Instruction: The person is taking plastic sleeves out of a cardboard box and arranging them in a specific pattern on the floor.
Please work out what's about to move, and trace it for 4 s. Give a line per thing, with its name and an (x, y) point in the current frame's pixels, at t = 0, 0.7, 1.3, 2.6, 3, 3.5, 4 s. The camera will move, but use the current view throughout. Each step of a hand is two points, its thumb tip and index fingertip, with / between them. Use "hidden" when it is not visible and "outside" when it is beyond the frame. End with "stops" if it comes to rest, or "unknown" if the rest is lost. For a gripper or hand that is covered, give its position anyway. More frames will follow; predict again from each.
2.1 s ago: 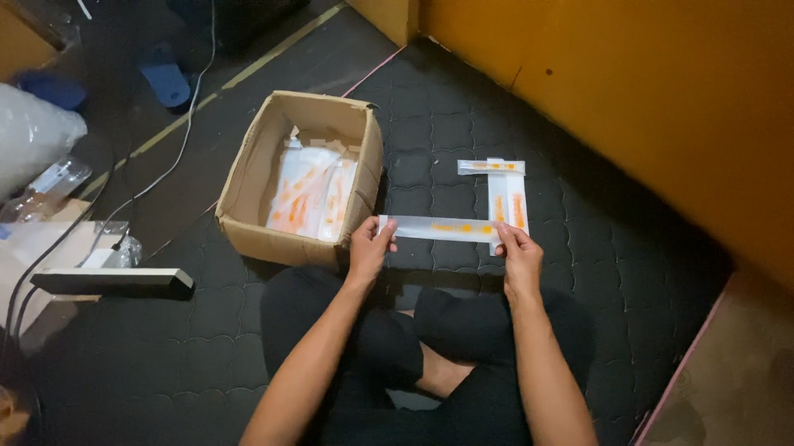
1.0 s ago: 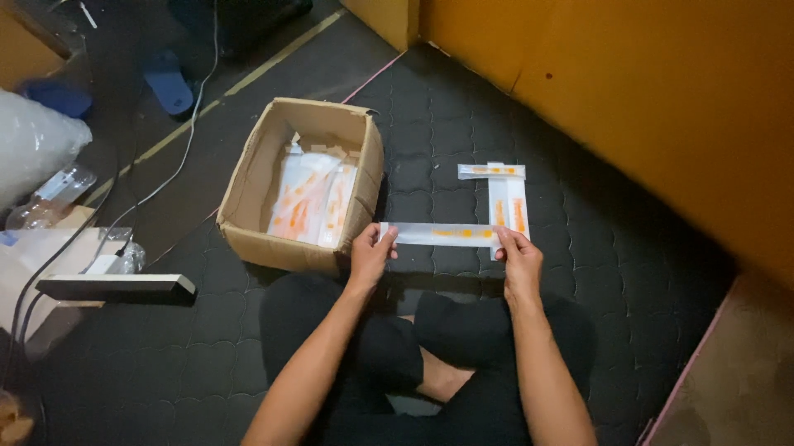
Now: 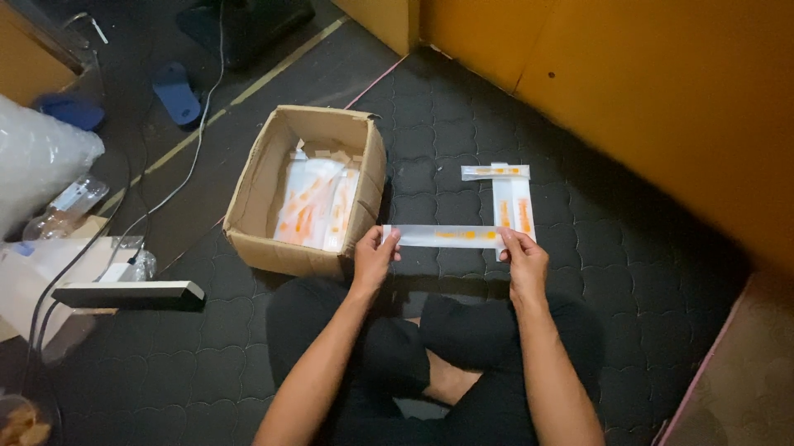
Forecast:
left hand: (397, 232)/(397, 236) (398, 233)/(398, 237) (397, 234)/(398, 237) (427, 175)/(422, 174) (448, 195)/(447, 188) (442, 191)/(442, 186) (442, 192)/(441, 187)
right hand: (502, 231)/(501, 228) (504, 231)/(501, 228) (503, 232)/(500, 230) (449, 284)/(450, 277) (432, 304)/(430, 293) stops

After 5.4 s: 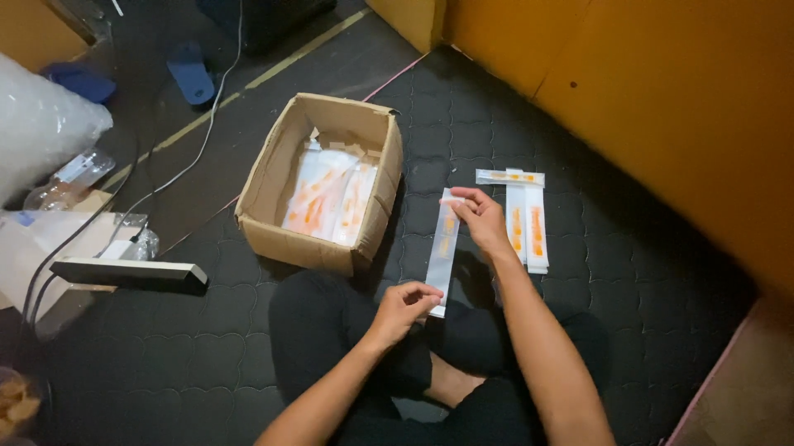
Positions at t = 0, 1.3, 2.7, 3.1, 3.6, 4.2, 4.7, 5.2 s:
clear plastic sleeve with orange print: (443, 251) (442, 216) (444, 244) (440, 243) (438, 243) (448, 242) (519, 216) (517, 221)
left hand: (438, 303)/(440, 297) (424, 263)/(435, 262) (446, 196)/(458, 195) (435, 189)/(445, 185) (431, 189)/(439, 184) (441, 195)/(450, 193) (443, 250)/(446, 245) (438, 237)/(443, 234)
right hand: (454, 204)/(454, 188) (451, 213)/(451, 204) (439, 280)/(428, 295) (438, 294)/(427, 290) (443, 301)/(434, 290) (459, 294)/(457, 275) (525, 252)/(525, 249) (526, 253)/(526, 254)

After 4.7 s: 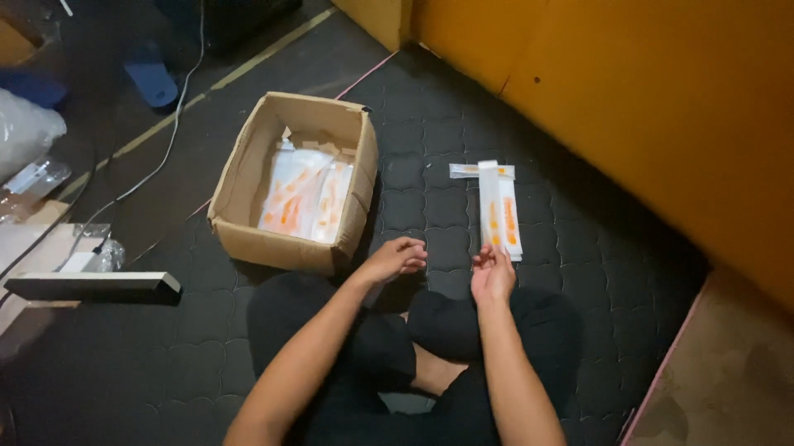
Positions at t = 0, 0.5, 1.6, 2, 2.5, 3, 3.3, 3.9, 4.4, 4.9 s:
clear plastic sleeve with orange print: (292, 190) (292, 190) (292, 190) (292, 190) (292, 190) (292, 190) (292, 190) (292, 190) (307, 188) (308, 176)
left hand: (419, 247)/(422, 242) (414, 234)/(419, 231) (415, 235)/(421, 232) (415, 236)/(421, 234) (415, 239)/(421, 237) (415, 238)/(421, 236) (419, 236)/(424, 231) (297, 146)/(295, 140) (299, 192)/(294, 182) (305, 178)/(307, 175)
right hand: (498, 244)/(498, 242) (499, 246)/(499, 247) (496, 239)/(490, 236) (501, 245)/(496, 245) (501, 244)/(490, 238) (512, 245)/(484, 241) (475, 235)/(462, 237) (313, 165)/(319, 160) (305, 195)/(317, 185) (297, 171)/(314, 181)

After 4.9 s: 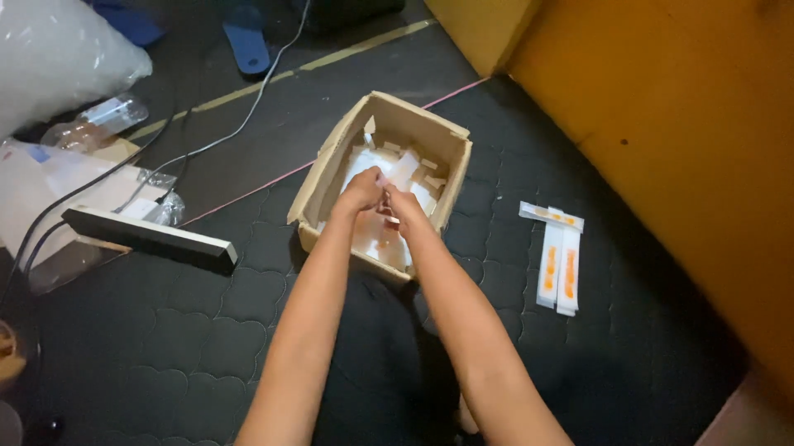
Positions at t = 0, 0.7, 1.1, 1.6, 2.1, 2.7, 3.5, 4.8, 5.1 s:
clear plastic sleeve with orange print: (387, 191) (501, 244) (541, 278) (528, 281) (522, 281) (520, 283) (525, 282) stops
left hand: (382, 190)/(382, 186) (450, 243)/(444, 244) (491, 259)/(495, 262) (476, 262)/(484, 262) (469, 259)/(479, 259) (468, 262)/(475, 263) (472, 264)/(482, 265) stops
right hand: (380, 183)/(388, 195) (535, 239)/(533, 241) (581, 286)/(577, 287) (573, 291)/(568, 291) (570, 294)/(565, 288) (570, 296)/(566, 291) (577, 298)/(573, 288) (580, 294)/(580, 293) (585, 293)/(583, 289)

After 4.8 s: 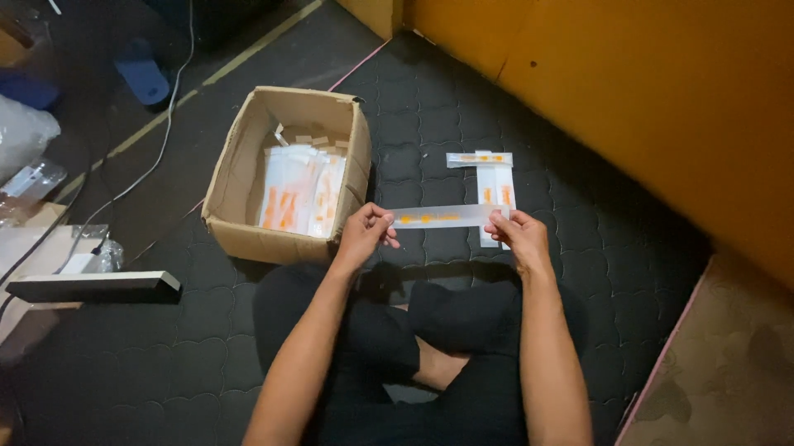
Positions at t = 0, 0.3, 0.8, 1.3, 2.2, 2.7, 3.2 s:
clear plastic sleeve with orange print: (447, 217) (447, 216) (445, 215) (451, 226) (447, 225) (446, 224) (430, 223)
left hand: (389, 218)/(391, 217) (390, 218)/(392, 217) (387, 218)/(390, 218) (392, 223)/(395, 220) (390, 221)/(392, 221) (394, 233)/(396, 230) (416, 285)/(419, 282)
right hand: (495, 215)/(498, 214) (500, 213)/(499, 210) (477, 223)/(477, 223) (398, 220)/(405, 223) (489, 222)/(492, 222) (490, 217)/(492, 213) (437, 185)/(446, 173)

